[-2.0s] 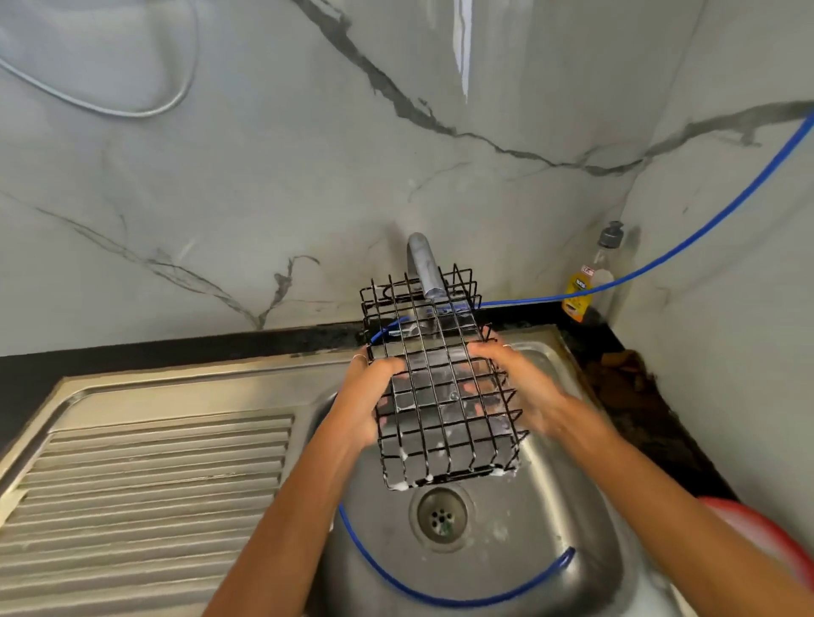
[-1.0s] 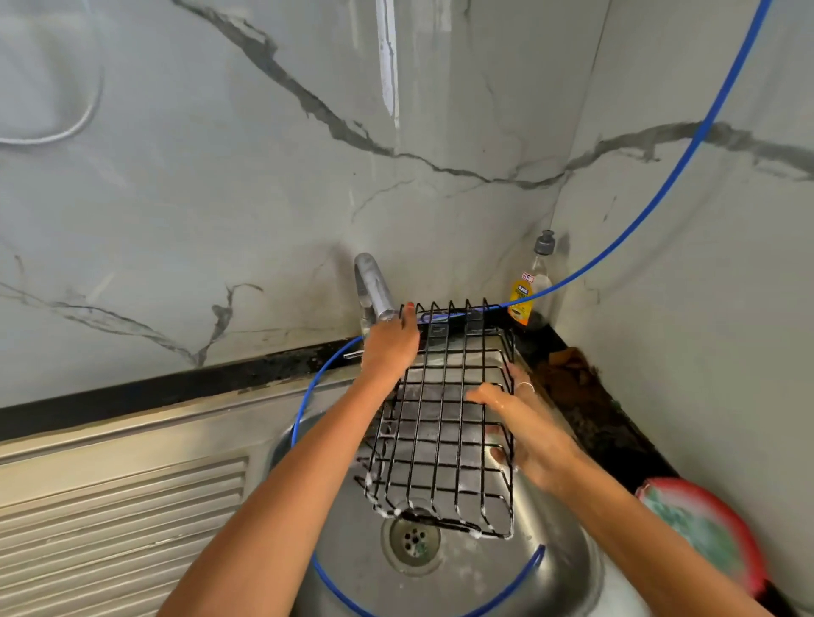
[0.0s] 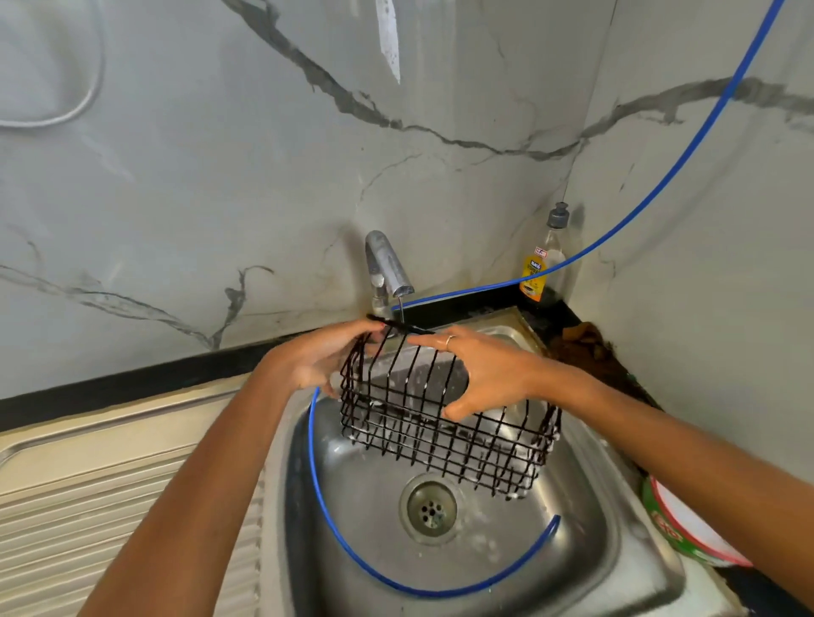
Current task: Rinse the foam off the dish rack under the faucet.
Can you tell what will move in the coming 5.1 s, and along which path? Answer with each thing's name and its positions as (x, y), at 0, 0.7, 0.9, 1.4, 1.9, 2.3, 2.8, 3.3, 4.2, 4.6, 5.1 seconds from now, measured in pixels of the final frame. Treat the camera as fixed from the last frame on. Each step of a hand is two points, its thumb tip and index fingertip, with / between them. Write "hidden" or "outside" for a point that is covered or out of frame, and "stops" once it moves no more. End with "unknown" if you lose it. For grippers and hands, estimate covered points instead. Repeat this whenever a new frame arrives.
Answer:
black wire dish rack: (445, 410) (419, 410) (417, 400) (394, 423) (433, 428) (454, 426) (448, 418) (457, 414) (445, 410) (455, 408) (500, 425)
left hand: (389, 333)/(386, 346) (378, 368)/(391, 376) (361, 387)/(377, 392) (325, 429)/(351, 433) (389, 452)/(417, 480) (373, 347)/(416, 382) (361, 327)/(428, 329) (357, 326)/(427, 322) (344, 328)/(411, 327) (350, 325)/(431, 313) (408, 357)/(472, 360)
right hand: (443, 411)/(408, 331) (461, 399)/(385, 349) (388, 428)/(355, 363) (388, 301)/(390, 311) (366, 310)/(403, 322) (387, 326)/(415, 341) (415, 371)/(409, 368) (385, 322)/(379, 329) (402, 375)/(390, 336) (381, 311)/(400, 340) (431, 343)/(467, 356)

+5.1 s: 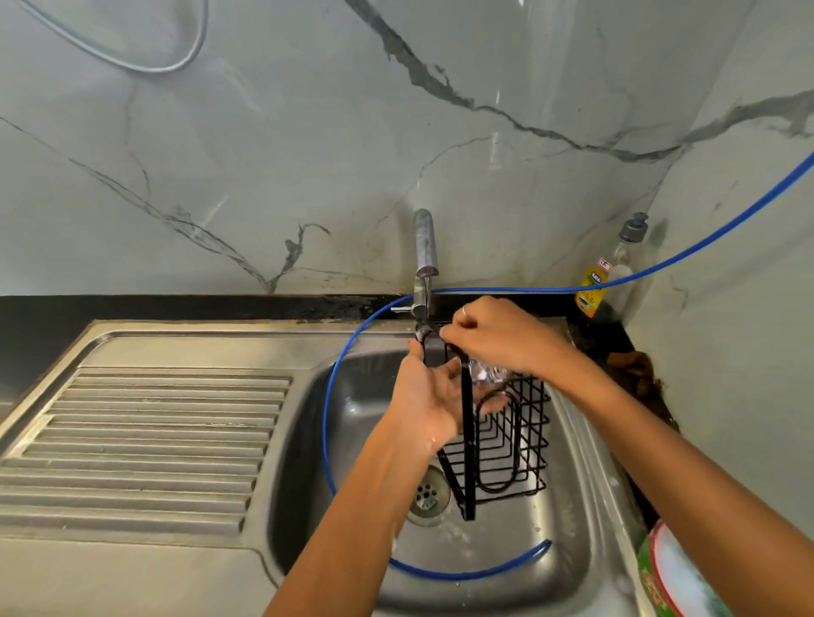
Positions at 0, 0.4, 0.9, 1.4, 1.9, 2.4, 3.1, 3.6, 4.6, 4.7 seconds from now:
black wire dish rack: (491, 426) (441, 390) (443, 382) (447, 391) (455, 394) (428, 387) (407, 360) (420, 358) (429, 369) (422, 364)
left hand: (420, 337)/(485, 356) (407, 307)/(448, 306) (402, 305)/(439, 299) (392, 299)/(441, 312) (402, 299)/(450, 303) (391, 310)/(432, 313) (349, 303)/(388, 292) (350, 310)/(378, 286) (394, 352)/(384, 367) (388, 351)/(381, 370)
right hand: (440, 328)/(471, 348) (436, 373)/(438, 385) (408, 326)/(407, 291) (400, 258)/(418, 282) (399, 291)/(407, 260) (398, 363)/(393, 324) (416, 288)/(404, 293) (440, 304)/(438, 298) (434, 303)/(410, 292) (434, 295)/(406, 288)

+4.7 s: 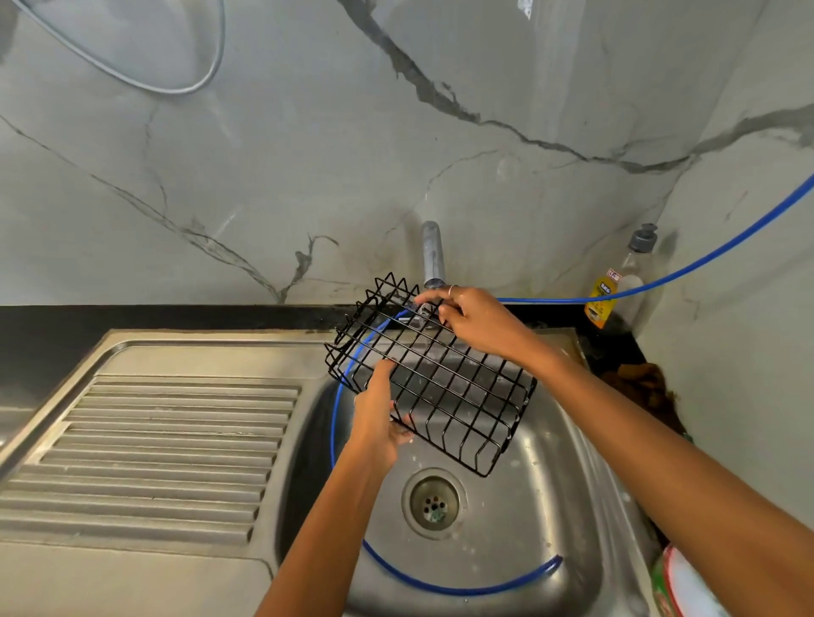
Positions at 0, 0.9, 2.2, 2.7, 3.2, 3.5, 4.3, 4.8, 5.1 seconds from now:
black wire dish rack: (430, 375) (401, 374) (420, 413) (447, 425) (440, 414) (462, 394) (482, 391) (453, 379) (452, 363)
left hand: (395, 362)/(389, 381) (372, 369)/(377, 388) (395, 373)/(359, 382) (409, 378)/(380, 373) (405, 374)/(375, 386) (425, 356)/(411, 366) (470, 330)/(469, 291) (460, 284)/(439, 289) (450, 374)/(445, 323)
right hand: (442, 306)/(414, 300) (424, 405)/(395, 371) (436, 426)/(426, 371) (394, 295)/(408, 306) (430, 415)/(413, 370) (501, 373)/(526, 331) (504, 371)/(509, 376) (461, 354)/(510, 376) (465, 345)/(480, 371)

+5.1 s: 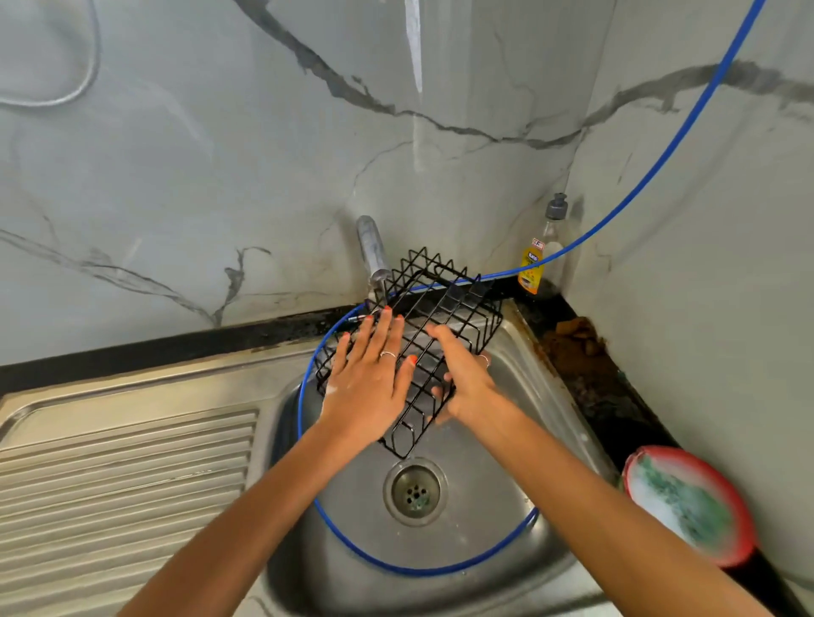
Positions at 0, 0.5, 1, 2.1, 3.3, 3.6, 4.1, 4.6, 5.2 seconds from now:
black wire dish rack: (411, 350) (446, 349) (433, 371) (403, 406) (389, 387) (406, 378) (405, 422) (412, 425) (424, 416)
left hand: (412, 358)/(397, 312) (457, 296)/(442, 259) (439, 271)/(435, 250) (385, 277)/(370, 302) (346, 293)/(406, 318) (332, 311)/(405, 315) (331, 341)/(394, 348) (332, 315)/(393, 325) (348, 322)/(412, 333)
right hand: (421, 329)/(438, 352) (459, 320)/(485, 352) (449, 351)/(474, 365) (401, 376)/(453, 341) (439, 384)/(349, 356) (426, 392)/(371, 345) (375, 307)/(388, 295) (361, 288)/(384, 299) (357, 273)/(376, 294)

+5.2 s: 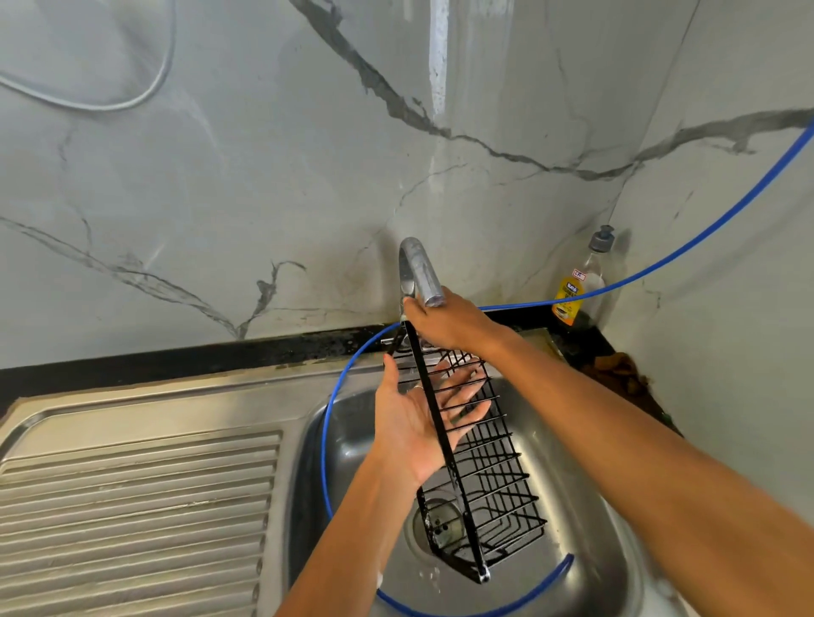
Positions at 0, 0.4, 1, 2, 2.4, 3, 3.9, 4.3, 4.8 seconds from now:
black wire dish rack: (471, 455) (463, 469) (451, 433) (462, 413) (457, 416) (416, 404) (434, 451) (459, 442) (446, 422)
left hand: (395, 350)/(459, 364) (386, 365)/(446, 378) (412, 340)/(472, 349) (380, 310)/(451, 316) (392, 315)/(447, 317) (375, 320)/(411, 316) (385, 381)/(437, 393) (404, 341)/(452, 348) (409, 346)/(433, 332)
right hand: (403, 298)/(419, 319) (402, 330)/(421, 346) (449, 388)/(456, 399) (401, 294)/(423, 316) (407, 341)/(413, 310) (395, 371)/(372, 342) (422, 401)/(443, 378) (467, 485)/(465, 409) (461, 495)/(461, 390)

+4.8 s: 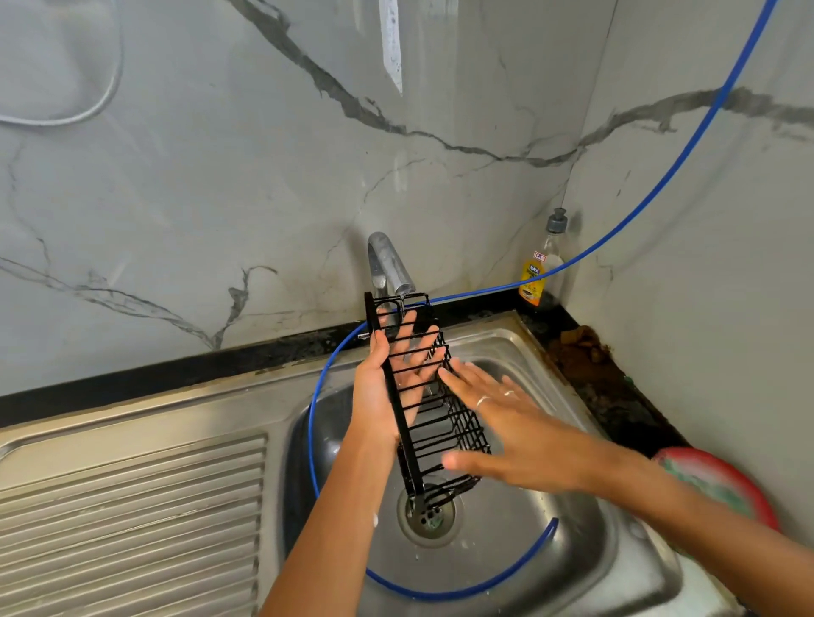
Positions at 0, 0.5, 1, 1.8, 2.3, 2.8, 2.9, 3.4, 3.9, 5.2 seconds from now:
black wire dish rack: (426, 403) (400, 414) (427, 412) (412, 421) (415, 423) (418, 405) (416, 404) (387, 402) (405, 412) (438, 376)
left hand: (384, 334)/(406, 320) (351, 343)/(372, 323) (339, 364)/(357, 337) (311, 386)/(337, 373) (367, 390)/(344, 395) (374, 377)/(343, 377) (378, 375)/(336, 373) (363, 386)/(301, 383) (344, 411)/(350, 422) (368, 279)/(386, 309)
right hand: (442, 462)/(435, 367) (369, 327)/(365, 301) (388, 295)/(392, 304) (359, 346)/(375, 319) (346, 384)/(352, 340) (377, 342)/(365, 313) (383, 361)/(377, 323) (415, 389)/(408, 344) (365, 317)/(379, 298) (404, 407)/(351, 378)

